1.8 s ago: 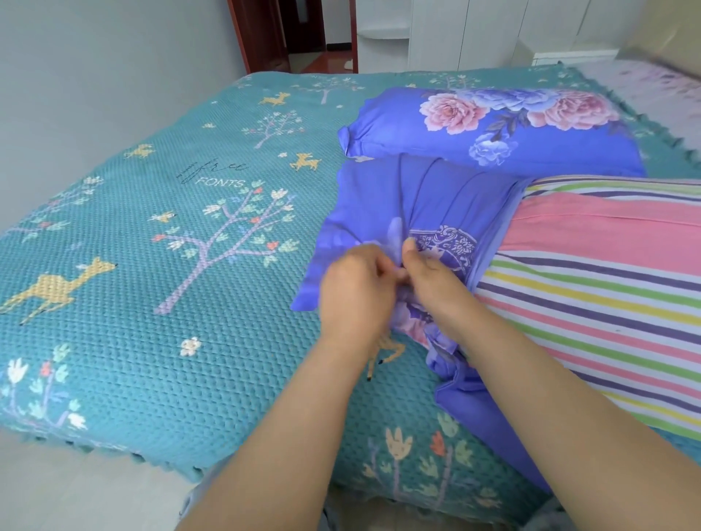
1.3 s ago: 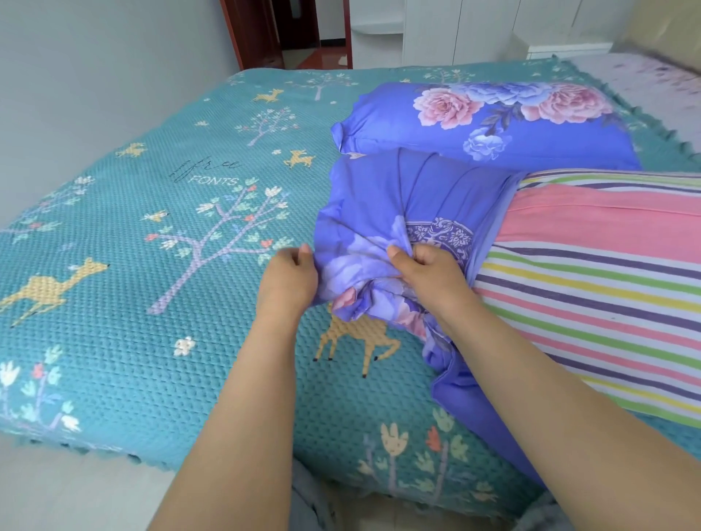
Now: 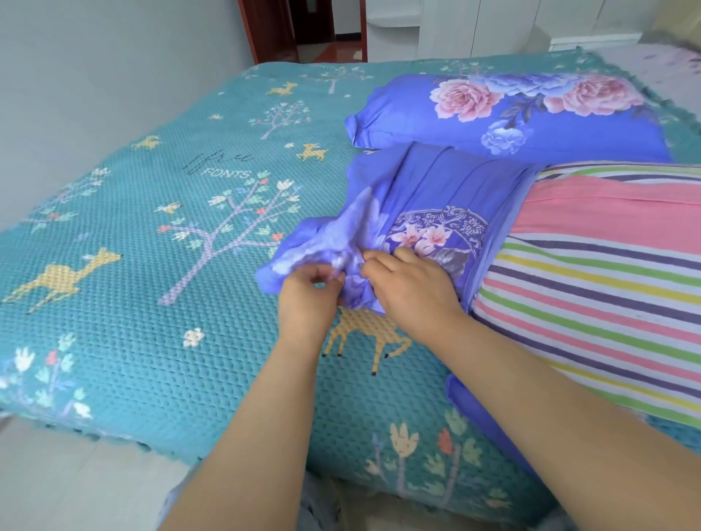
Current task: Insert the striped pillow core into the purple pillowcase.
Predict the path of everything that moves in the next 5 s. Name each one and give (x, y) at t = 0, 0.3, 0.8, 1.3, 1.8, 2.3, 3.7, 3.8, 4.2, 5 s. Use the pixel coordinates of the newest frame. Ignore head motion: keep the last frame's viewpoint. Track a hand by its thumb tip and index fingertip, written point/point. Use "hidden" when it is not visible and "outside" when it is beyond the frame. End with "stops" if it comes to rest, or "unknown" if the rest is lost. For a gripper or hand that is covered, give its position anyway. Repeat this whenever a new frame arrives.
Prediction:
purple floral pillowcase: (429, 214) (432, 212) (428, 215) (429, 215) (433, 211) (435, 213) (460, 220) (459, 223) (462, 212) (481, 271)
striped pillow core: (592, 268) (592, 268) (592, 268) (592, 268) (592, 268) (592, 268) outside outside outside outside
left hand: (342, 270)/(340, 269) (333, 268)/(334, 267) (341, 308)/(341, 302) (402, 326)/(396, 330) (399, 276)/(385, 282) (375, 263)/(375, 274) (370, 205)/(351, 218) (371, 206)/(351, 219) (370, 158)/(345, 165) (326, 262)/(324, 260)
right hand: (382, 282)/(371, 275) (380, 285)/(369, 272) (391, 290)/(370, 271) (407, 287)/(382, 277) (425, 282)/(422, 275) (428, 285)/(419, 277) (505, 311)/(549, 308) (506, 299)/(542, 335) (534, 305)/(546, 305) outside/(687, 301)

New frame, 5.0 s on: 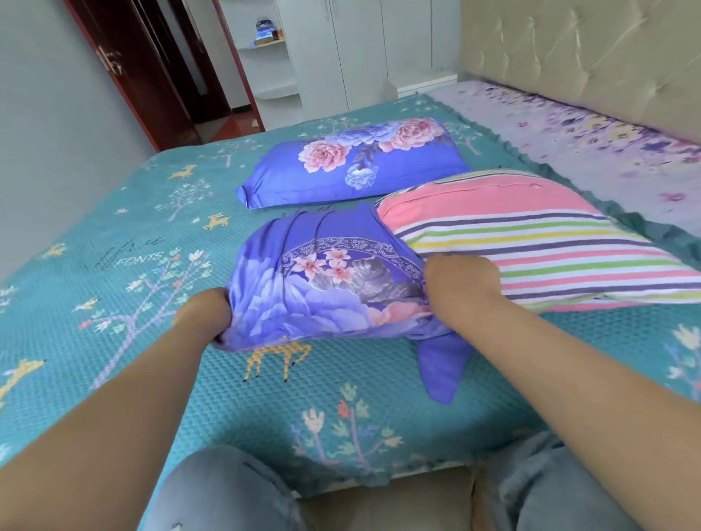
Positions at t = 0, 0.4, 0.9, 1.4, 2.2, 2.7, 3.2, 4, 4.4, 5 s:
purple floral pillowcase: (329, 279) (306, 275) (357, 274) (369, 291) (380, 305) (375, 306) (334, 281) (346, 317) (345, 315) (311, 307)
striped pillow core: (515, 239) (502, 246) (572, 233) (582, 240) (593, 237) (582, 242) (567, 232) (610, 218) (633, 183) (568, 318)
left hand: (224, 306)/(225, 305) (207, 271)/(205, 280) (227, 279)/(224, 287) (340, 277)/(322, 270) (333, 234)/(318, 237) (408, 237)/(401, 249) (402, 264)/(390, 280) (234, 198)/(247, 200) (178, 184)/(197, 203) (123, 213)/(112, 234)
right hand: (443, 273)/(438, 261) (373, 274)/(401, 265) (466, 264)/(496, 263) (414, 232)/(449, 222) (413, 233)/(427, 229) (421, 247)/(424, 249) (389, 209)/(414, 196) (417, 212)/(446, 219) (409, 178)/(441, 167) (416, 132)/(451, 140)

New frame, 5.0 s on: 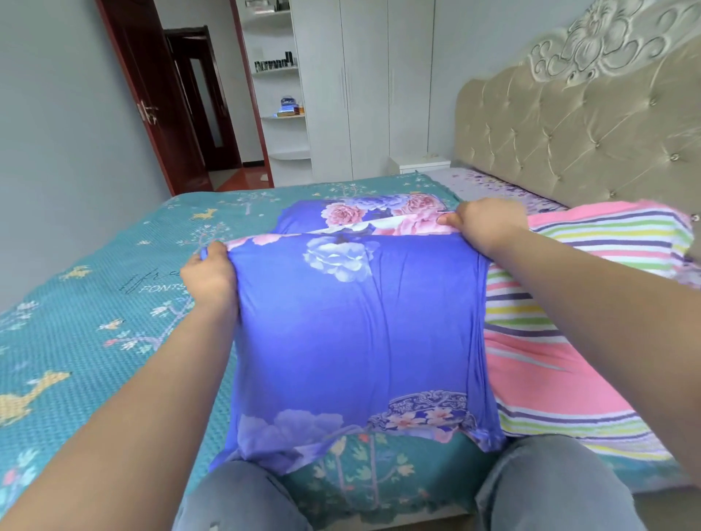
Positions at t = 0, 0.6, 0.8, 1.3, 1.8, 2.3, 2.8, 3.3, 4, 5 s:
purple floral pillowcase: (356, 334) (354, 344) (357, 342) (358, 341) (339, 351) (338, 351) (344, 334) (358, 323) (359, 313) (356, 375)
striped pillow core: (559, 334) (530, 287) (521, 343) (524, 336) (513, 315) (514, 327) (518, 337) (538, 301) (660, 210) (518, 345)
left hand: (222, 246)/(216, 260) (252, 278)/(264, 301) (246, 294)/(247, 304) (220, 288)/(218, 302) (247, 336)/(242, 364) (254, 365)/(257, 410) (241, 334)/(234, 346) (235, 310)/(222, 322) (171, 192)/(168, 186) (353, 310)/(352, 320)
right hand: (444, 212)/(467, 220) (418, 246)/(445, 252) (436, 255)/(442, 256) (469, 242)/(467, 224) (422, 293)/(435, 281) (430, 314)/(441, 298) (450, 357)/(456, 365) (481, 306)/(497, 309) (437, 168)/(444, 172) (323, 360)/(333, 320)

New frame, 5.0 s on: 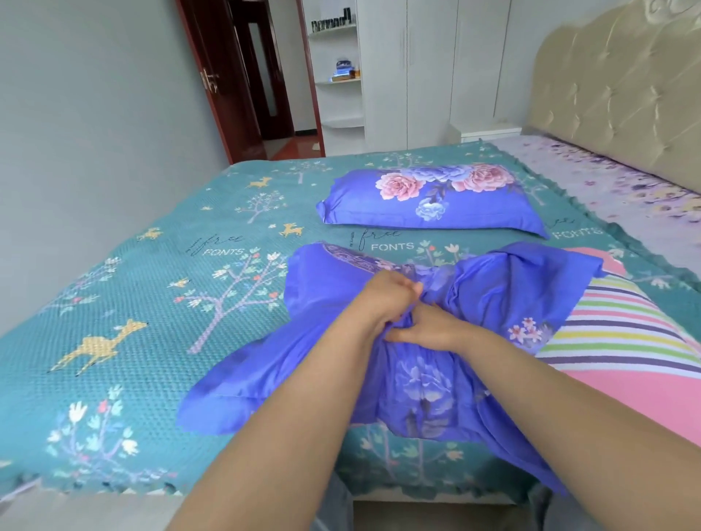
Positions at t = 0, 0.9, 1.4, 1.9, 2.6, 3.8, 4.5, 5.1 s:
purple floral pillowcase: (411, 356) (400, 347) (400, 351) (395, 348) (335, 340) (390, 340) (403, 335) (406, 341)
striped pillow core: (608, 345) (619, 363) (653, 365) (643, 354) (540, 318) (561, 404) (565, 403) (550, 267)
left hand: (411, 288)/(411, 300) (339, 279)/(313, 273) (318, 295)/(295, 318) (316, 299)/(289, 320) (225, 287)/(203, 313) (363, 275)/(355, 260) (359, 270)/(343, 258) (344, 292)/(342, 294)
right hand: (377, 337)/(387, 297) (415, 271)/(423, 296) (481, 282)/(562, 259) (460, 291)/(505, 294) (450, 263)/(455, 263) (445, 231)/(461, 238) (497, 249)/(523, 253) (500, 263)/(533, 280)

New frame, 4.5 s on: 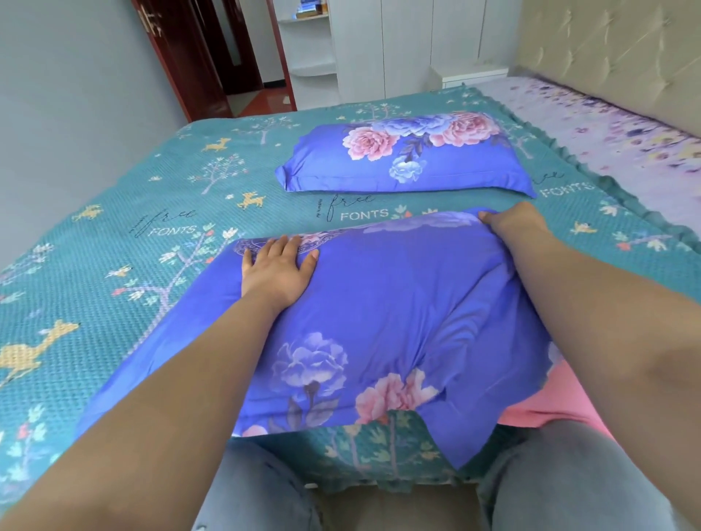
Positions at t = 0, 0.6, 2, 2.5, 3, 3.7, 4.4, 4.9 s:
purple floral pillowcase: (372, 323) (372, 334) (336, 221) (345, 243) (373, 249) (364, 268) (357, 288) (370, 273)
striped pillow core: (553, 396) (542, 240) (401, 363) (406, 369) (420, 383) (392, 415) (427, 405) (434, 391)
left hand: (314, 252)/(297, 236) (296, 281)/(295, 282) (322, 304)/(329, 283) (368, 345)/(343, 356) (397, 308)/(383, 308) (295, 383)/(309, 354) (366, 443)/(350, 452) (430, 363)/(409, 281)
right hand: (479, 215)/(509, 219) (482, 236)/(520, 253) (357, 299)/(381, 244) (492, 233)/(479, 210) (539, 337)/(524, 329) (335, 326)/(328, 300) (477, 296)/(507, 280) (522, 278)/(532, 292)

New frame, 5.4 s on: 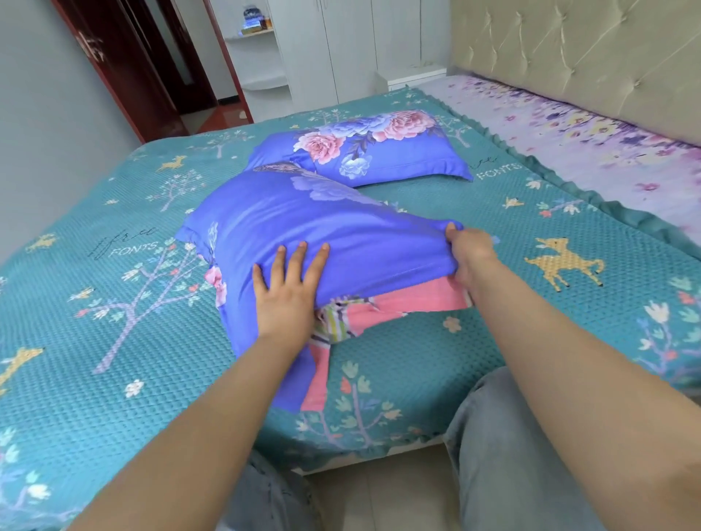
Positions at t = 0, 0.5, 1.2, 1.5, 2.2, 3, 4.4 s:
purple floral pillowcase: (312, 235) (300, 246) (314, 247) (296, 252) (277, 233) (282, 238) (283, 196)
striped pillow core: (356, 315) (364, 337) (342, 346) (325, 354) (355, 361) (333, 359) (351, 377)
left hand: (315, 307)/(321, 248) (347, 321)/(350, 253) (345, 323)/(344, 258) (320, 317)/(337, 283) (336, 343)/(336, 352) (309, 312)/(283, 292) (327, 362)/(330, 310)
right hand: (444, 225)/(437, 235) (425, 267)/(424, 290) (458, 327)/(456, 325) (409, 306)/(406, 288) (346, 350)/(336, 317) (332, 307)/(326, 277) (356, 344)/(338, 303)

